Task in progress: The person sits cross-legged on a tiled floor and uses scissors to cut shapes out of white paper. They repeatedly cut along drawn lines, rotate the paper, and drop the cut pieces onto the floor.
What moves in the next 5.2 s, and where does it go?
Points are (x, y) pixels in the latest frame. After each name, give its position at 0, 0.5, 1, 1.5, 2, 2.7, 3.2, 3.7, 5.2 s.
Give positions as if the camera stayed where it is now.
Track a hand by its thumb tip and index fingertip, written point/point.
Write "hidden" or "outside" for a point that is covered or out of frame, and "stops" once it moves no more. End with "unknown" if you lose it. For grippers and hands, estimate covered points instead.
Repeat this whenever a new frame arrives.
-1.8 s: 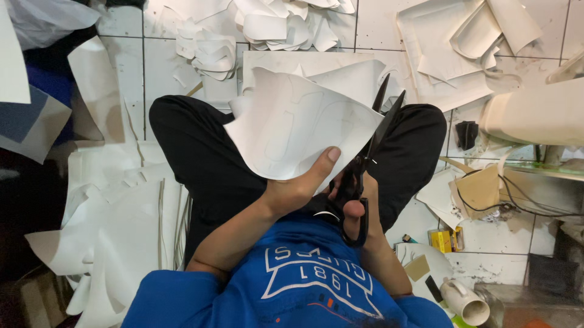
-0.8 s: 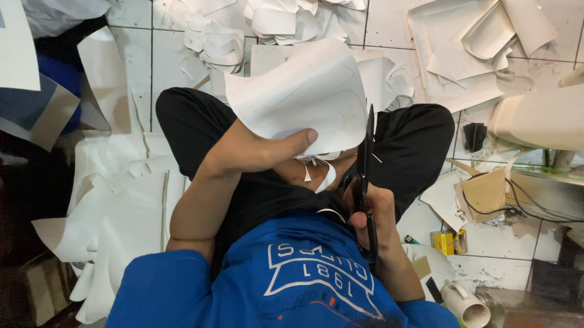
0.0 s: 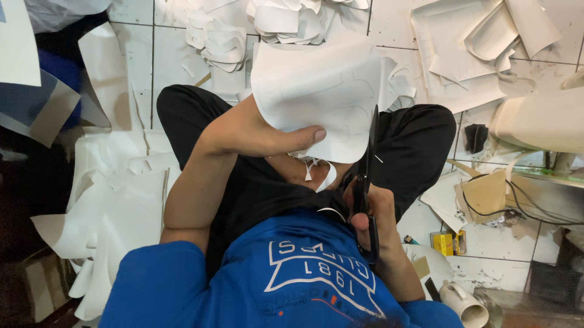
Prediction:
large black scissors: (367, 178) (370, 172) (372, 171) (368, 174) (367, 175) (360, 185) (352, 187) (356, 187) (386, 173)
white paper sheet with drawn outlines: (318, 98) (340, 74) (358, 89) (351, 95) (357, 104) (350, 115) (339, 124) (350, 140) (328, 153)
left hand: (320, 142)/(332, 96) (336, 95)/outside (352, 139)/(354, 63) (348, 113)/(355, 45) (351, 132)/(366, 56) (334, 139)/(388, 64) (330, 132)/(380, 83) (332, 149)/(388, 104) (319, 155)/(349, 88)
right hand: (359, 231)/(349, 210) (364, 218)/(358, 212) (374, 222)/(344, 197) (366, 229)/(348, 212) (369, 228)/(343, 204) (358, 235)/(344, 217) (352, 235)/(344, 220) (352, 232)/(341, 217) (377, 215)/(353, 195)

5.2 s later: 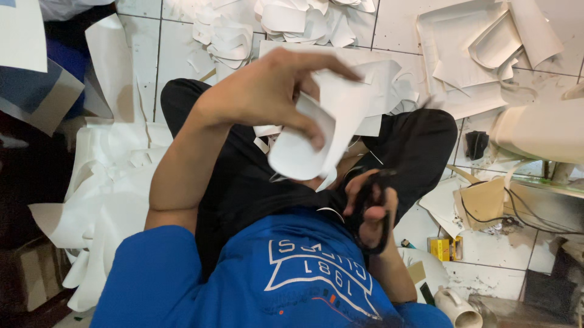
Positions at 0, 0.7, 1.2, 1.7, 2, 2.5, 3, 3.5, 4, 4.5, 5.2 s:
large black scissors: (388, 173) (441, 136) (349, 169) (350, 163) (350, 164) (352, 166) (351, 166) (352, 165) (354, 171) (356, 175) (353, 178)
small white paper pattern piece: (306, 141) (350, 98) (318, 71) (331, 93) (331, 93) (334, 97) (355, 76) (368, 83) (379, 92) (380, 112) (375, 130)
left hand: (322, 151)/(356, 86) (351, 155)/(354, 116) (339, 114)/(320, 84) (345, 127)/(333, 107) (347, 128)/(333, 108) (349, 133)/(333, 107) (346, 126)/(329, 89) (347, 131)/(340, 87) (342, 135)/(353, 89) (350, 143)/(357, 88) (348, 139)/(361, 101)
right hand: (377, 214)/(353, 194) (387, 128)/(400, 126) (339, 205)/(327, 163) (342, 203)/(329, 174) (341, 207)/(324, 173) (345, 211)/(330, 194) (342, 210)/(335, 202) (350, 211)/(334, 193) (349, 217)/(338, 205) (354, 222)/(338, 201) (353, 221)/(332, 200)

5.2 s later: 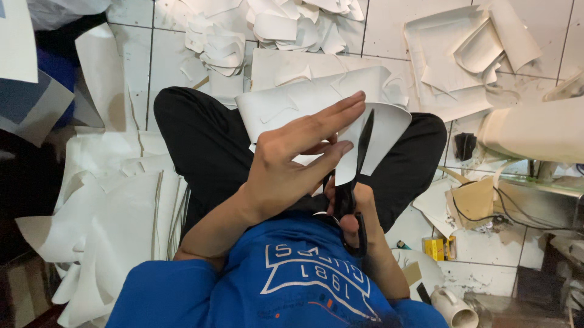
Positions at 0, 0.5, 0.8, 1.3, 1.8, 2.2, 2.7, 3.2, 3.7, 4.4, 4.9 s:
small white paper pattern piece: (372, 135) (374, 138) (366, 143) (362, 158) (379, 150) (373, 140) (375, 144) (369, 144) (368, 132) (347, 117) (346, 114)
left hand: (346, 145)/(359, 108) (350, 151)/(357, 111) (345, 145)/(341, 113) (345, 143)/(340, 134) (344, 146)/(340, 136) (354, 166)/(342, 148) (348, 148)/(342, 143) (348, 144)/(340, 142) (350, 149)/(333, 154) (337, 121)/(309, 86) (260, 82)/(329, 96)
right hand: (353, 224)/(330, 205) (355, 224)/(339, 208) (356, 226)/(335, 208) (375, 233)/(331, 175) (372, 224)/(337, 192) (376, 229)/(336, 209) (377, 226)/(326, 175) (376, 225)/(334, 199) (374, 220)/(339, 209) (366, 211)/(348, 214) (346, 207)/(343, 202)

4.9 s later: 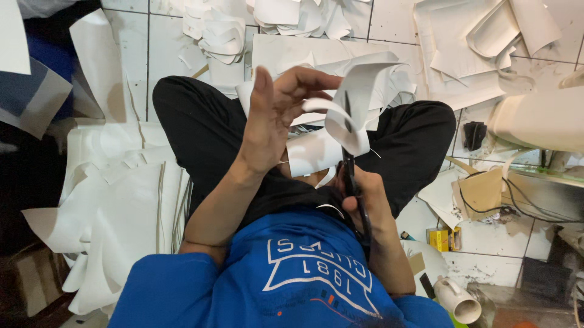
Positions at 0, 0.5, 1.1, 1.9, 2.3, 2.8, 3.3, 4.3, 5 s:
large black scissors: (350, 166) (357, 162) (357, 169) (357, 177) (356, 175) (360, 170) (362, 166) (362, 160) (364, 152)
small white paper pattern piece: (351, 105) (350, 105) (353, 109) (362, 113) (361, 113) (362, 133) (359, 133) (331, 133) (281, 123)
left hand: (257, 71)/(333, 85) (337, 118)/(331, 119) (345, 129)/(349, 92) (350, 136)/(354, 95) (351, 135)/(354, 97) (357, 153)/(358, 111) (350, 147)/(356, 103) (310, 146)/(350, 113) (283, 114)/(300, 84)
right hand: (350, 203)/(347, 196) (373, 208)/(344, 203) (373, 215)/(345, 203) (359, 219)/(343, 207) (347, 215)/(343, 204) (358, 216)/(337, 196) (355, 207)/(342, 196) (366, 208)/(352, 199) (352, 180)/(354, 188)

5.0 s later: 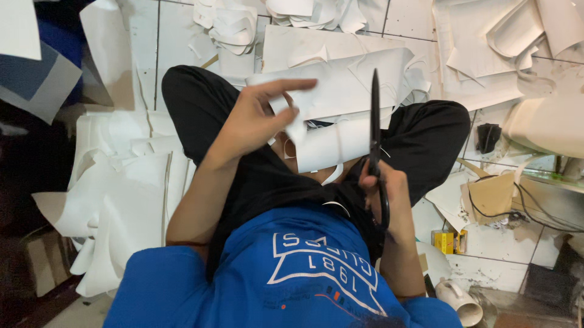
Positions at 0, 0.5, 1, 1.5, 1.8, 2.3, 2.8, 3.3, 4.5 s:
large black scissors: (376, 153) (397, 149) (413, 141) (411, 145) (430, 122) (424, 127) (465, 140) (386, 166) (365, 181)
white paper sheet with drawn outlines: (338, 145) (338, 145) (353, 139) (325, 88) (342, 92) (317, 79) (373, 104) (331, 68) (410, 89)
small white paper pattern piece: (292, 120) (235, 27) hidden hidden hidden hidden hidden hidden hidden
left hand: (295, 111)/(314, 81) (227, 18)/(206, 8) (338, 184)/(340, 127) (307, 115)/(324, 91) (327, 136)/(341, 99) (330, 98)/(308, 74) (318, 81)/(298, 20) (332, 94)/(329, 36) (376, 138)/(385, 79)
right hand: (363, 181)/(363, 189) (382, 159)/(382, 177) (392, 155)/(409, 155) (393, 160)/(395, 153) (380, 142)/(400, 134) (412, 154)/(398, 137) (401, 126)/(425, 132) (387, 181)/(365, 154) (358, 222)/(342, 191)

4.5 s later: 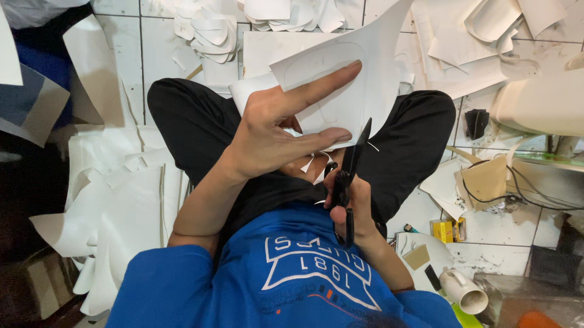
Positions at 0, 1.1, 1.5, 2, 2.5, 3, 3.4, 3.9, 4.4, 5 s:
large black scissors: (347, 177) (348, 180) (349, 181) (351, 179) (360, 172) (355, 174) (355, 170) (357, 162) (356, 169) (357, 173)
white paper sheet with drawn outlines: (342, 82) (352, 107) (347, 115) (347, 114) (341, 135) (335, 138) (341, 142) (334, 151) (312, 150) (307, 155)
left hand: (347, 132)/(347, 74) (348, 137)/(350, 68) (347, 146)/(350, 83) (345, 147)/(347, 81) (351, 161)/(361, 99) (346, 161)/(359, 96) (349, 116)/(343, 110) (349, 119)/(353, 116) (345, 120)/(340, 131) (347, 132)/(331, 148)
right hand: (341, 217)/(327, 188) (341, 222)/(330, 196) (343, 220)/(330, 196) (339, 218)/(332, 203) (349, 216)/(332, 195) (350, 215)/(339, 204) (348, 215)/(332, 197) (349, 219)/(331, 197) (359, 222)/(343, 203) (357, 228)/(338, 196)

